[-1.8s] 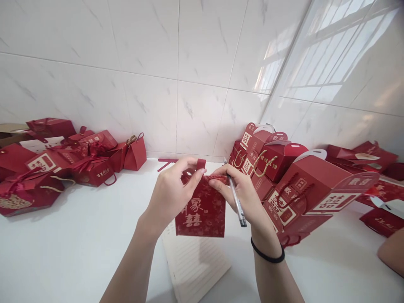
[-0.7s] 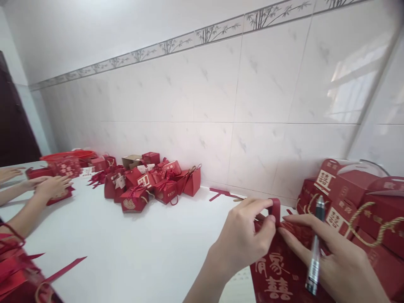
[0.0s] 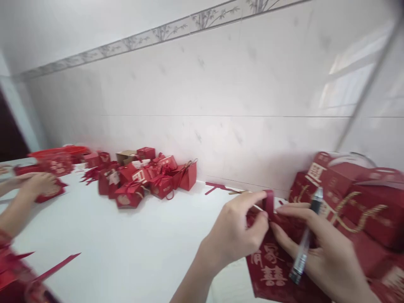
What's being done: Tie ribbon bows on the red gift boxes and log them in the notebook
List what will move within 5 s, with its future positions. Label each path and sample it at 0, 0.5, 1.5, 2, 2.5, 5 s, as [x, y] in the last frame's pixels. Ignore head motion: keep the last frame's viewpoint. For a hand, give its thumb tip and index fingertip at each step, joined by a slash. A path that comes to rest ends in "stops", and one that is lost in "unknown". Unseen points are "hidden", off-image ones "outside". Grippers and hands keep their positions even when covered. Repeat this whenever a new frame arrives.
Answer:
red floral gift bag with ribbon loop: [281, 263] [278, 257] [277, 259] [278, 259] [282, 258] [254, 267]
clear pen with black grip: [306, 237] [293, 234] [297, 234] [300, 233] [302, 233] hidden
left hand: [265, 214]/[275, 194] [262, 208]/[263, 191] [260, 210]/[265, 190] [257, 213]/[267, 192] [260, 212]/[270, 192] [259, 226]/[271, 193]

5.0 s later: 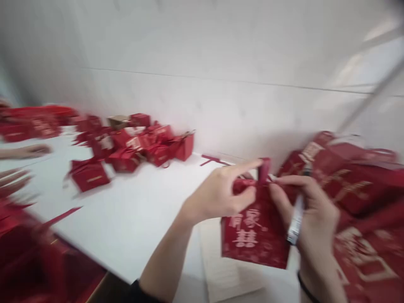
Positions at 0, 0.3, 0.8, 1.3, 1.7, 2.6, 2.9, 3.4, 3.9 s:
red floral gift bag with ribbon loop: [256, 226] [277, 226] [280, 231] [283, 235] [285, 233] [288, 236] [289, 233] [299, 235] [290, 225]
clear pen with black grip: hidden [324, 213] [331, 219] [337, 228] [341, 227] [343, 231] [345, 232] [348, 229] [358, 231]
left hand: [269, 194]/[290, 166] [272, 184]/[285, 158] [274, 182]/[283, 161] [278, 187]/[288, 166] [280, 188]/[292, 165] [281, 188]/[298, 166] [284, 187]/[300, 167] [290, 188]/[297, 167] [280, 193]/[276, 168]

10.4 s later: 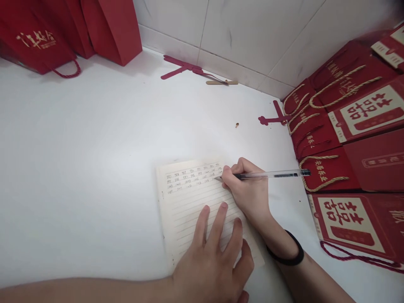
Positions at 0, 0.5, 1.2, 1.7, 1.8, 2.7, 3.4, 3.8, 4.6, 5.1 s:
clear pen with black grip: [263, 175] [267, 175] [283, 168] [320, 203] [321, 208] [335, 227] hidden hidden hidden hidden
small red gift box with ribbon bow and gold rope handles: outside outside outside outside outside outside [220, 163] [209, 167] [205, 168] [204, 169]
left hand: [251, 283]/[246, 242] [249, 282]/[245, 243] [233, 243]/[239, 237] unknown
right hand: [225, 169]/[239, 183] [228, 169]/[242, 182] [235, 159]/[249, 174] [236, 156]/[241, 171] [237, 157]/[240, 171] [238, 160]/[242, 173] unknown

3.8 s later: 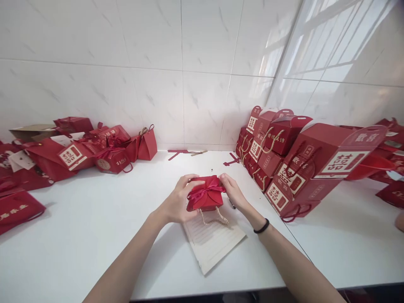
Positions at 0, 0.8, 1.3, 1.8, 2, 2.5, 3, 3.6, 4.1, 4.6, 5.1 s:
left hand: [196, 208]/[204, 182] [200, 188]/[199, 191] [201, 189]/[201, 192] [200, 189]/[200, 192] [200, 189]/[199, 192] [203, 193]/[202, 196] [205, 197]/[205, 199] [199, 187]/[205, 194] [200, 191]/[204, 195] [205, 197]/[205, 199] [206, 196]/[205, 198]
right hand: [220, 174]/[220, 185] [212, 190]/[218, 198] [214, 203]/[226, 207] [222, 214]/[235, 213] [226, 206]/[230, 208] [216, 192]/[219, 196] [218, 183]/[218, 184] [199, 219]/[202, 211] [195, 214]/[195, 219] [192, 225]/[194, 229] [183, 245]/[187, 243]

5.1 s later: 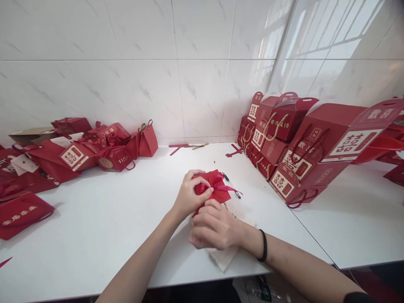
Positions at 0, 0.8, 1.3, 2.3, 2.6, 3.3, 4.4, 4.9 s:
left hand: [209, 188]/[209, 190] [210, 189]/[209, 191] [210, 188]/[209, 191] [211, 190]/[210, 192] [211, 189]/[210, 191] [199, 188]/[201, 187] [204, 182]/[199, 193] [199, 184]/[197, 184]
right hand: [189, 236]/[193, 234] [195, 227]/[193, 232] [198, 235]/[197, 234] [239, 213]/[243, 216] [223, 176]/[223, 177] [215, 176]/[220, 183] stops

